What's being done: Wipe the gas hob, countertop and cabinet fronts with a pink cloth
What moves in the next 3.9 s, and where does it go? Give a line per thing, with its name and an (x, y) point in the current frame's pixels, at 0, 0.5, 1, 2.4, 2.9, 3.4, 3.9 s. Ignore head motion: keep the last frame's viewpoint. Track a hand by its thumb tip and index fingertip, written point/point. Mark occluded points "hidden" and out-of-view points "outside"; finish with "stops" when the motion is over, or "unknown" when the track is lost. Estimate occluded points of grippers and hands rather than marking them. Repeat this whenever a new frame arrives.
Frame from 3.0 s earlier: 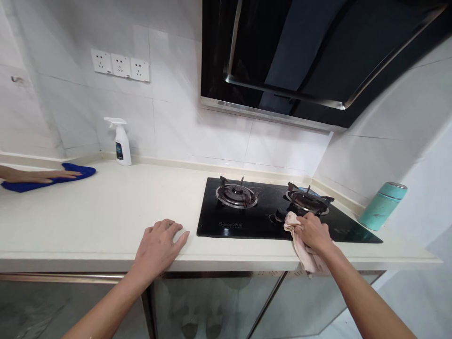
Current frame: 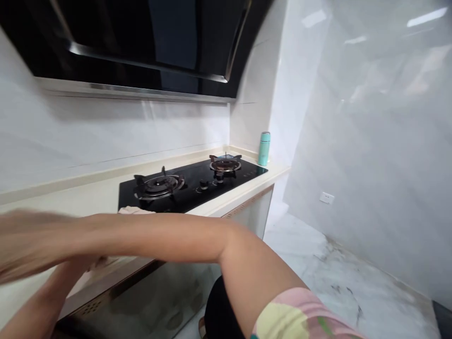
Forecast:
pink cloth: hidden hidden (131, 245) (135, 219) (113, 212) (134, 231) (190, 199)

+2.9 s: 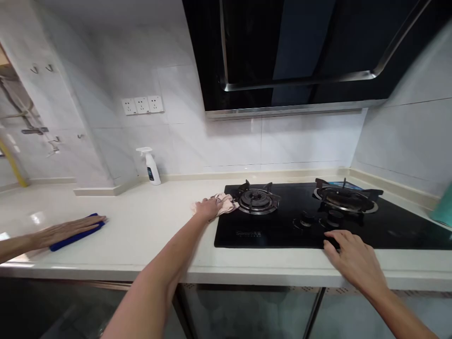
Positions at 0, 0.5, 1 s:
pink cloth: (220, 204) (230, 232) (286, 224)
left hand: (222, 203)/(219, 204) (230, 226)/(229, 224) (313, 240)/(300, 222)

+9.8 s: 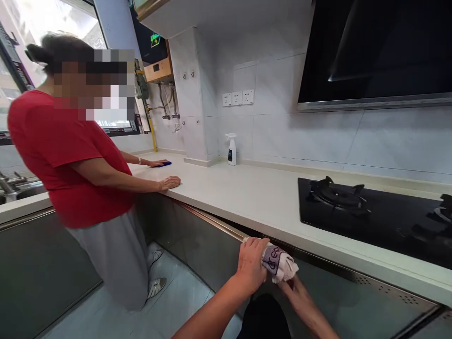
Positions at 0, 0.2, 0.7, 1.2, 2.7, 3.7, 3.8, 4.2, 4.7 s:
pink cloth: (275, 262) (275, 263) (274, 255) (259, 209) (314, 235) (245, 209) (268, 217) (373, 250) (371, 258)
left hand: (263, 263)/(270, 243) (277, 251)/(272, 240) (278, 227)/(274, 226) (242, 189)/(239, 187) (337, 259)/(322, 230) (254, 219)/(250, 209) (277, 229)/(273, 217) (402, 288)/(396, 257) (357, 243)/(372, 227)
right hand: (279, 279)/(275, 270) (287, 251)/(282, 255) (290, 246)/(287, 242) (273, 202)/(271, 199) unknown

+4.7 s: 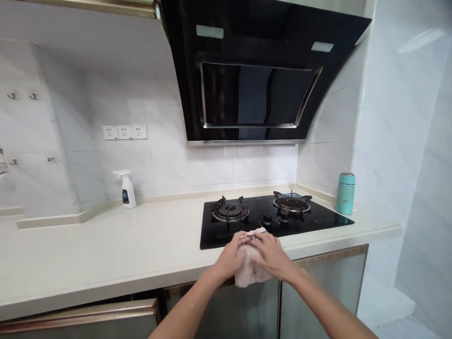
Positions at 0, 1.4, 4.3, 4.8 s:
pink cloth: (251, 260) (245, 220) (310, 235) (342, 228)
left hand: (240, 253)/(246, 234) (186, 246)/(184, 246) unknown
right hand: (253, 252)/(252, 237) (242, 219)/(247, 213) (312, 250)/(310, 231) (341, 218)/(338, 213)

